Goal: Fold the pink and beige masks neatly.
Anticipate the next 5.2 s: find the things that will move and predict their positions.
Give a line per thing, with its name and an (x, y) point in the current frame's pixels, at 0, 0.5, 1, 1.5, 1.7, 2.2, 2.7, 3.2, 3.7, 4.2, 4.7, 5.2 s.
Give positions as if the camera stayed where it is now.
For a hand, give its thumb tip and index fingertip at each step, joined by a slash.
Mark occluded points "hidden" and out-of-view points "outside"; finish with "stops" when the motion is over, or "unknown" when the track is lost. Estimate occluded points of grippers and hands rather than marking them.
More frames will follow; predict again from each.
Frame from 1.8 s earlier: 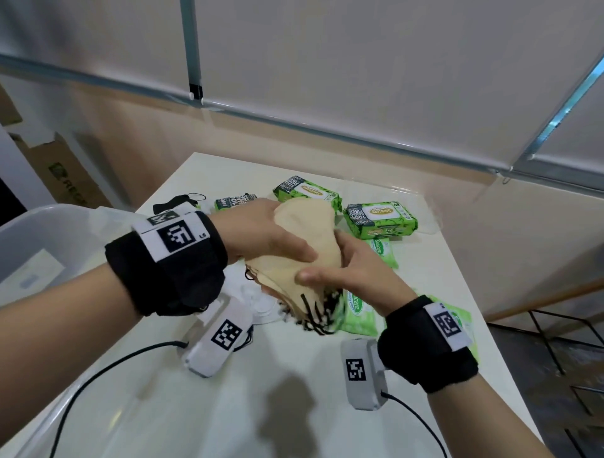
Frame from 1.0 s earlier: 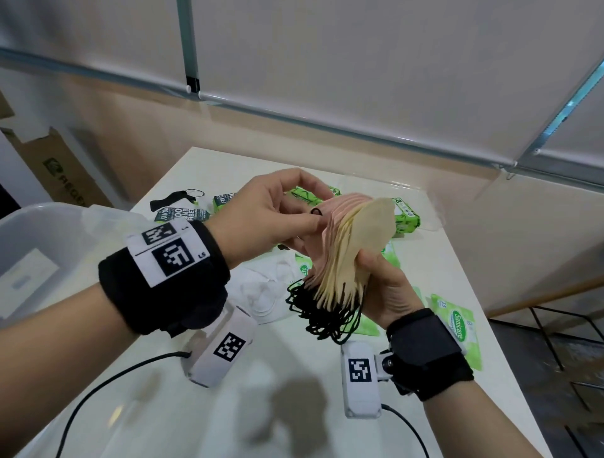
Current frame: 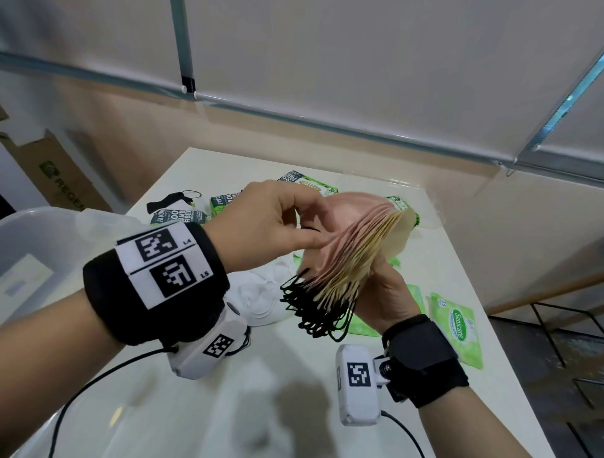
stack of pink and beige masks: (351, 253) (349, 255) (333, 258) (323, 267) (323, 267) (325, 270) (323, 269) (302, 274) stops
left hand: (339, 239)/(336, 232) (355, 247)/(355, 238) (318, 220)/(332, 223) (326, 225)/(323, 237) (318, 227)/(324, 232) (327, 225)/(330, 245) (336, 269)/(320, 255) (291, 283)/(302, 264) (292, 285)/(308, 260) (292, 275)/(306, 256) (310, 268)/(310, 253) (310, 217)/(307, 210)
right hand: (371, 248)/(337, 239) (371, 240)/(336, 231) (354, 244)/(317, 236) (349, 252)/(307, 249) (356, 254)/(314, 252) (339, 244)/(309, 245) (320, 254)/(318, 245) (319, 245)/(301, 248) (317, 233)/(300, 257) (320, 275)/(307, 268) (332, 284)/(308, 268) (309, 285)/(302, 252)

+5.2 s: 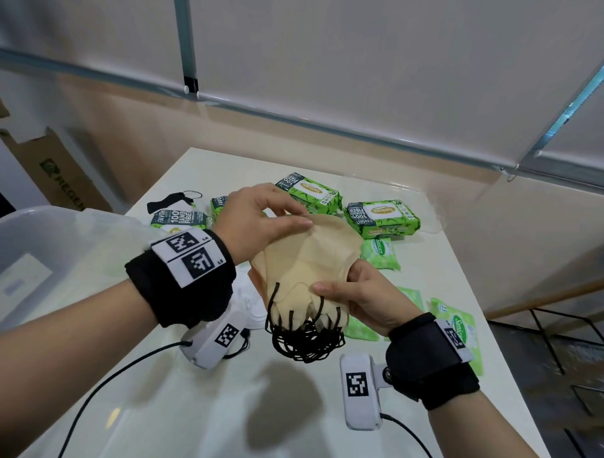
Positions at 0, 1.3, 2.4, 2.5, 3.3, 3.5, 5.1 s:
stack of pink and beige masks: (306, 277) (329, 266) (312, 281) (309, 282) (315, 267) (320, 277) (273, 258)
left hand: (312, 221)/(310, 214) (336, 222)/(331, 194) (320, 280)/(319, 253) (310, 273)/(311, 252) (331, 250)/(323, 238) (328, 263)/(325, 218) (278, 273)/(289, 253)
right hand: (310, 290)/(303, 257) (334, 237)/(316, 227) (326, 241)/(301, 244) (349, 227)/(306, 230) (351, 216)/(314, 237) (321, 269)/(306, 256) (303, 277)/(301, 270)

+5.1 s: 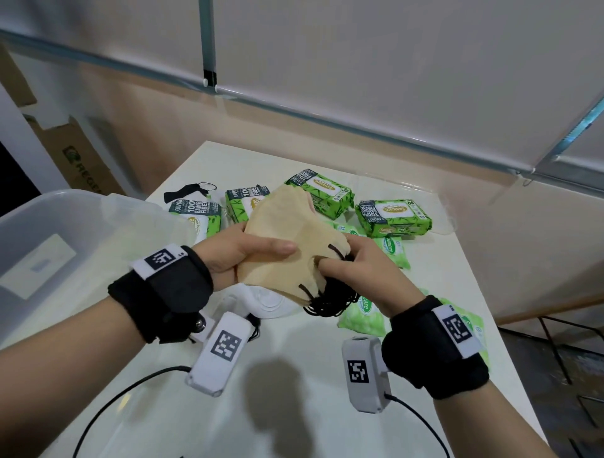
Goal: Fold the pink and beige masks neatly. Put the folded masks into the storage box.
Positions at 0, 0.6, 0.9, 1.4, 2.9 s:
stack of pink and beige masks: (291, 247) (277, 230) (253, 202) hidden hidden
left hand: (298, 260)/(306, 244) (287, 246)/(277, 211) (262, 216)/(253, 183) unknown
right hand: (319, 267)/(316, 261) (330, 254)/(320, 245) (327, 280)/(328, 257) unknown

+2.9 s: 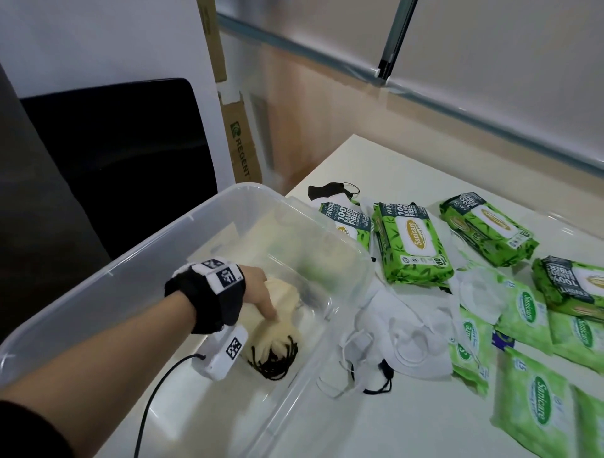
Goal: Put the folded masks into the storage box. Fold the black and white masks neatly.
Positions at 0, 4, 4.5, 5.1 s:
large green Sanicare wipes pack: (346, 229) hidden hidden (364, 274)
bunch of black and white masks: hidden (418, 301) (416, 296) (436, 296)

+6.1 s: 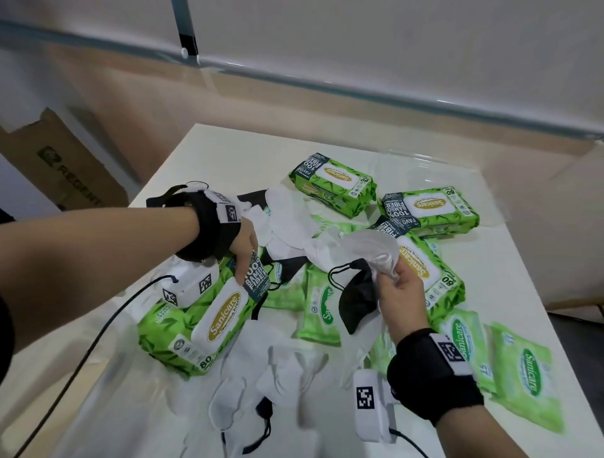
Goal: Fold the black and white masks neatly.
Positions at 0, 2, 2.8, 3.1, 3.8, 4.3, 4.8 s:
large green Sanicare wipes pack: (206, 314) (372, 434) stops
bunch of black and white masks: (363, 281) (362, 307) (310, 312) (303, 332) (309, 308) (332, 309) (318, 342)
left hand: (246, 284)/(252, 261) (254, 281)/(240, 254) (313, 300)/(300, 277) (305, 317)/(277, 271) (294, 285)/(285, 250) (312, 275)/(302, 244) (314, 331)/(340, 285)
right hand: (378, 272)/(370, 256) (372, 282)/(374, 266) (346, 276)/(307, 273) (319, 294)/(285, 290) (306, 314)/(308, 281) (335, 311)/(333, 281) (304, 328)/(301, 302)

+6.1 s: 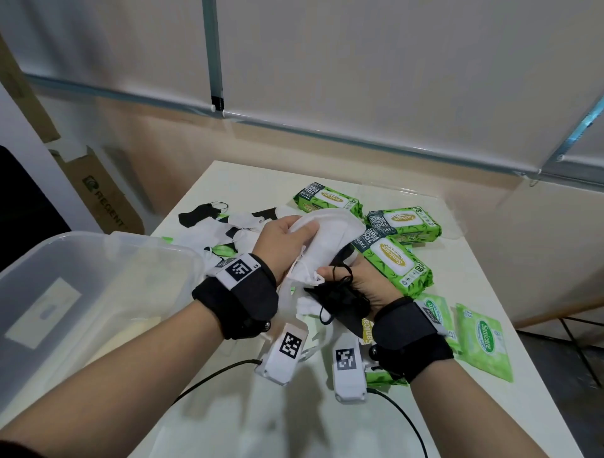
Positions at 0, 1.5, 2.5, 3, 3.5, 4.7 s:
bunch of black and white masks: (330, 272) (368, 282) (317, 305) (318, 301) (320, 295) (319, 291)
white mask: (323, 234) (271, 216) hidden hidden hidden hidden
left hand: (314, 222)/(321, 225) (265, 196)/(270, 197) (304, 260)/(303, 266) (287, 238)/(272, 257) (266, 229)/(256, 245) (314, 250)/(317, 256)
right hand: (307, 274)/(304, 250) (365, 256)/(372, 259) (315, 304)/(306, 288) (335, 301)/(330, 285) (338, 303)/(335, 288) (338, 293)/(333, 266)

